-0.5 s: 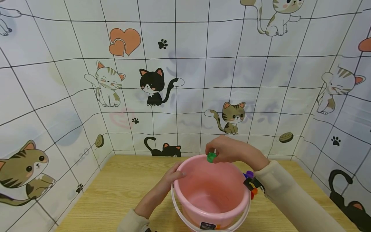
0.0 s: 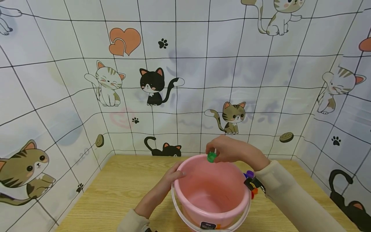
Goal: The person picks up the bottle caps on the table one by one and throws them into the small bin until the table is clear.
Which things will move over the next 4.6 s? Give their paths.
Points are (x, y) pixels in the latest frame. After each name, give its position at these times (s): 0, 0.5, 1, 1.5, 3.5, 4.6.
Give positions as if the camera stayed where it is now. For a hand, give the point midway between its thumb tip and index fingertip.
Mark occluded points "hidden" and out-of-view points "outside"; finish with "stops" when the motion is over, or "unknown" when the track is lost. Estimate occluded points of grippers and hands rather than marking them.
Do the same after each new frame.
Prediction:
green bottle cap: (212, 157) (202, 198) stops
right hand: (213, 159) (216, 157) (237, 157) (249, 173) (247, 196) (251, 199)

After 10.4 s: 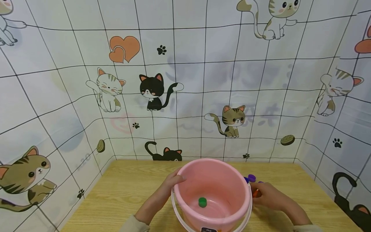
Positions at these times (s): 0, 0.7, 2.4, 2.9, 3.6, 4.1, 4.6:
red bottle cap: hidden hidden hidden hidden (255, 191) (251, 182) (255, 173)

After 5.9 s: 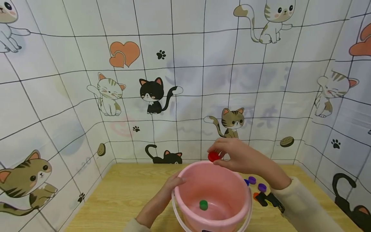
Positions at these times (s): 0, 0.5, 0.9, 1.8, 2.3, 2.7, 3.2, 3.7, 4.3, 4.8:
red bottle cap: (213, 157) (208, 161) (208, 164) (211, 164) (225, 215) stops
right hand: (213, 161) (207, 165) (208, 167) (211, 167) (213, 163) (218, 160) (249, 170) (257, 188) (258, 195) (258, 196)

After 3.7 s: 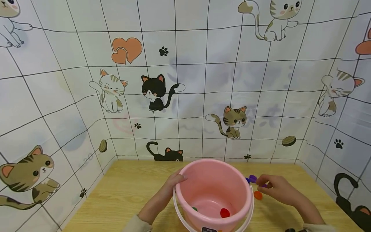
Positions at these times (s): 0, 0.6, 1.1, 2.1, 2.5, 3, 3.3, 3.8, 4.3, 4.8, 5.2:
right hand: (259, 187) (259, 193) (259, 195) (259, 198) (259, 195) (258, 196) stops

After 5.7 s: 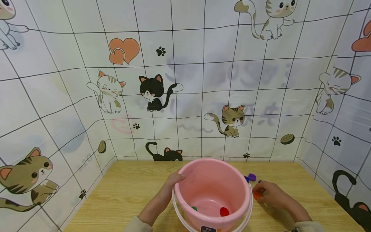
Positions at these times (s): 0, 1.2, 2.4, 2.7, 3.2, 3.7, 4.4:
orange bottle cap: (257, 195) (257, 195) (257, 191) (256, 190) (256, 188) stops
right hand: (257, 197) (257, 197) (257, 194) (256, 193) (255, 191) stops

